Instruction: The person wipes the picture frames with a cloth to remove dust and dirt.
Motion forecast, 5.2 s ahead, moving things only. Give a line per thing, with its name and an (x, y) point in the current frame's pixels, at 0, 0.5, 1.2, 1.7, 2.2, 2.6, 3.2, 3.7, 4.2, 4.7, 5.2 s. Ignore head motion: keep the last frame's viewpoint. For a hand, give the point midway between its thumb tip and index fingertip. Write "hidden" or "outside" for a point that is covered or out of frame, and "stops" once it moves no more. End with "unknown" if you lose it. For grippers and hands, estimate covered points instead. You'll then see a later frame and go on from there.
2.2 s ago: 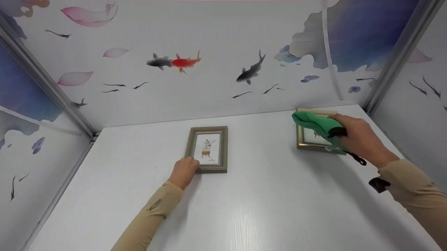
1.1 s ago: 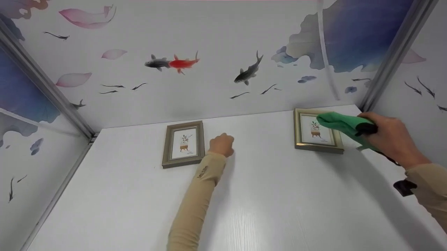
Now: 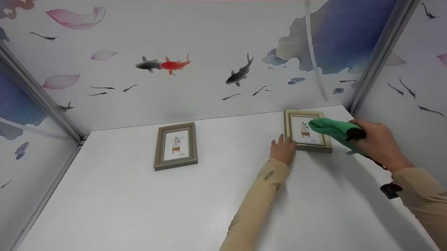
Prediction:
gold picture frame: (307, 131) (296, 140) (282, 154) (271, 170) (264, 179) (263, 183) stops
green cloth with black trim: (338, 131) (339, 136) (325, 140) (312, 141) (282, 142) (268, 149) (252, 150) (245, 150) (263, 148) (235, 155) (263, 156)
left hand: (296, 147) (286, 149) (273, 169) (263, 188) (259, 202) stops
right hand: (353, 132) (355, 137) (340, 141) (325, 141) (293, 140) (275, 153) (255, 158) (250, 155) (267, 156) (241, 163) (270, 165)

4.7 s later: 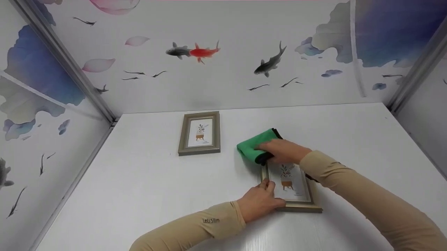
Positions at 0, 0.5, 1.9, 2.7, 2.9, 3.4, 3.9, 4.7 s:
gold picture frame: (288, 179) (288, 179) (286, 176) (286, 176) (285, 173) (281, 165) stops
green cloth with black trim: (259, 147) (288, 151) (285, 145) (304, 143) (304, 149) (311, 165) (309, 154) (305, 148)
left hand: (280, 200) (281, 200) (280, 199) (279, 198) (279, 195) (278, 190) stops
right hand: (265, 156) (295, 160) (290, 153) (307, 153) (309, 160) (312, 176) (310, 162) (306, 157)

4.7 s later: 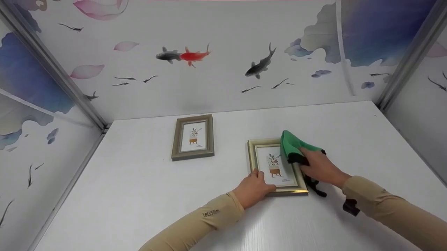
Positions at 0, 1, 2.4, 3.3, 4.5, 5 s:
green cloth with black trim: (298, 149) (291, 145) (293, 146) (263, 151) (262, 154) (298, 161)
right hand: (299, 157) (296, 153) (294, 153) (267, 162) (266, 165) (295, 170)

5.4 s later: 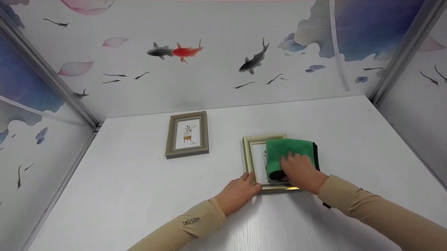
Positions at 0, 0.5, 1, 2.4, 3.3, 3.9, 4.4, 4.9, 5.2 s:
green cloth with black trim: (291, 158) (257, 160) (281, 162) (266, 168) (268, 176) (289, 174) (264, 181) (261, 172) (258, 157)
left hand: (258, 187) (258, 191) (257, 188) (251, 136) (252, 139) stops
right hand: (288, 170) (260, 171) (284, 176) (270, 179) (269, 187) (289, 188) (270, 191) (259, 180) (255, 163)

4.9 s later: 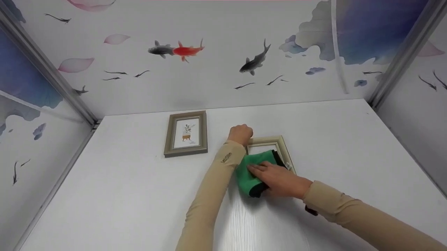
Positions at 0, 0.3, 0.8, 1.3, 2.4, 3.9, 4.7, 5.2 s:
green cloth with black trim: (259, 172) (257, 157) (260, 162) (263, 192) (254, 156) (254, 170) (289, 183) (304, 202)
right hand: (257, 180) (254, 164) (254, 171) (260, 200) (243, 163) (246, 179) (291, 194) (304, 211)

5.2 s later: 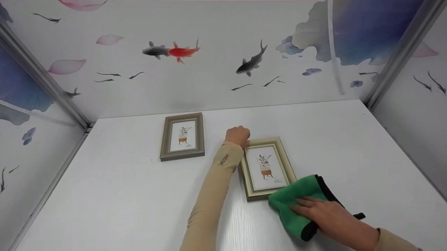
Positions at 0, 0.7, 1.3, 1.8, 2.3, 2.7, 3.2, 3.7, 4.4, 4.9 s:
gold picture frame: (267, 167) (267, 160) (267, 160) (266, 160) (268, 164) (285, 188) (288, 192) stops
green cloth with black trim: (303, 205) (261, 208) (303, 186) (320, 161) (318, 152) (288, 150) (240, 179) (272, 148) (243, 178) (262, 157)
left hand: (249, 139) (244, 137) (244, 138) (268, 168) (269, 191) (270, 207) stops
right hand: (304, 214) (265, 215) (310, 194) (334, 163) (333, 155) (302, 151) (257, 181) (285, 154) (259, 183) (280, 163)

